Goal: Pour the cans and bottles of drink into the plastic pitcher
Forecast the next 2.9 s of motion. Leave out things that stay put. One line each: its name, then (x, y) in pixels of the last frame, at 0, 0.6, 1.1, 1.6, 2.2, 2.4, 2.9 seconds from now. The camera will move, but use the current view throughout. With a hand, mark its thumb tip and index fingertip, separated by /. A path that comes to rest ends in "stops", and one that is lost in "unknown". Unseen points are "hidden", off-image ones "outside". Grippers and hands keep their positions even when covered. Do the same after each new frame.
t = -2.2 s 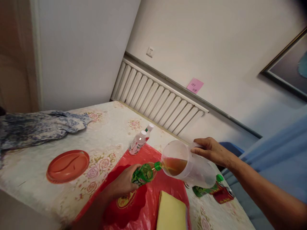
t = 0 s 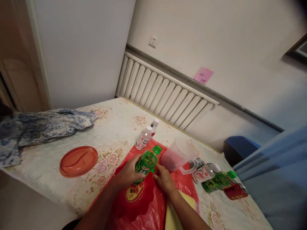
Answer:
green tea bottle: (147, 164) (149, 166) (151, 166) (150, 167) (151, 165) (152, 166) (162, 178)
green bottle cap: (153, 171) (167, 157) (162, 157) (160, 158) (162, 155) (164, 154) (187, 168)
left hand: (143, 176)/(148, 156) (143, 179)/(151, 159) (144, 179)/(152, 162) (143, 179)/(152, 163) (144, 178)/(152, 161) (146, 178)/(153, 159) (158, 192)/(160, 168)
right hand: (155, 176)/(151, 167) (170, 161)/(166, 157) (167, 158)/(162, 153) (164, 157)/(158, 154) (163, 161)/(163, 145) (155, 174)/(156, 162) (162, 190)/(167, 174)

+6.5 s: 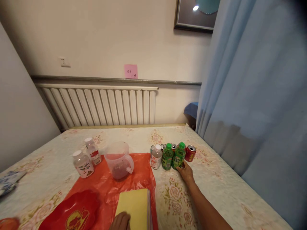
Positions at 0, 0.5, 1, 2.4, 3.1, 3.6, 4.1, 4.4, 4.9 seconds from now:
clear bottle with white leaf-print label: (83, 165) (83, 165) (83, 165) hidden (78, 172) (89, 211) outside outside outside
white bottle cap: (77, 154) (77, 154) (77, 154) hidden (67, 159) (69, 194) (94, 224) outside outside
right hand: (177, 166)/(179, 160) (177, 167)/(179, 159) (185, 180)/(185, 176) unknown

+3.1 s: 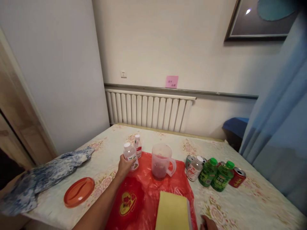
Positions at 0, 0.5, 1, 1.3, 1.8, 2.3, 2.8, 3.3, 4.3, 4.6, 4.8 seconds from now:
clear bottle with white leaf-print label: (131, 158) (149, 193) outside outside outside outside (134, 208) (131, 183) (127, 180) (128, 181) (127, 183)
white bottle cap: (127, 146) (141, 173) (161, 202) (174, 220) outside outside (184, 218) (167, 206) (166, 209) stops
left hand: (134, 159)/(128, 155) (153, 197)/(145, 184) outside/(160, 214) outside/(167, 226) outside outside (138, 216)/(133, 192) (134, 186)/(133, 172) (128, 186)/(130, 172) (128, 188)/(130, 172) (126, 190)/(131, 172)

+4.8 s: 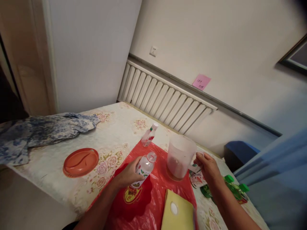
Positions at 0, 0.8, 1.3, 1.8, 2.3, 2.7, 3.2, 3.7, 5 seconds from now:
translucent plastic pitcher: (180, 157) (183, 165) (183, 163) (182, 163) (182, 162) (181, 162) (181, 162) (181, 162) (174, 162)
right hand: (196, 153)/(198, 159) (194, 151)/(200, 158) (187, 148)/(194, 154) (185, 147)/(191, 152) (184, 146)/(191, 150) (183, 146)/(191, 150) (183, 146)/(192, 150) (183, 146)/(192, 149) (187, 149)/(192, 155)

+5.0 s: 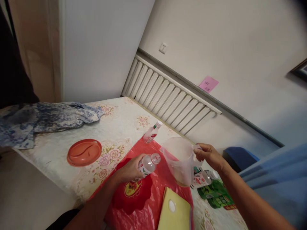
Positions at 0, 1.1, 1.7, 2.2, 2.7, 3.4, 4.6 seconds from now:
translucent plastic pitcher: (180, 161) (176, 154) stops
clear bottle with white leaf-print label: (146, 165) (148, 165) (148, 166) (148, 166) (150, 167) (149, 168) (170, 191)
white bottle cap: (172, 206) (172, 206) (173, 209) (173, 211) (170, 170) (162, 160) (197, 184)
left hand: (143, 176)/(150, 160) (145, 175)/(151, 158) (145, 176)/(152, 159) (145, 176)/(152, 160) (146, 178)/(154, 160) (146, 179)/(154, 164) (165, 201)/(170, 175)
right hand: (193, 150)/(197, 156) (182, 191)/(183, 183) (172, 212)/(170, 201) (172, 216)/(171, 206) (170, 176)/(166, 168) (164, 166)/(159, 157) (189, 182)/(179, 171)

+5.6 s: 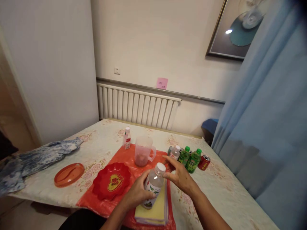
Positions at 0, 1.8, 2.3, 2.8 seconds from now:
clear bottle with white leaf-print label: (153, 187) (205, 162) stops
white bottle cap: (160, 168) (210, 154) (208, 154) (208, 154)
right hand: (162, 174)/(161, 159) (204, 162)/(207, 160) (202, 162)/(205, 161) (192, 174)/(192, 172)

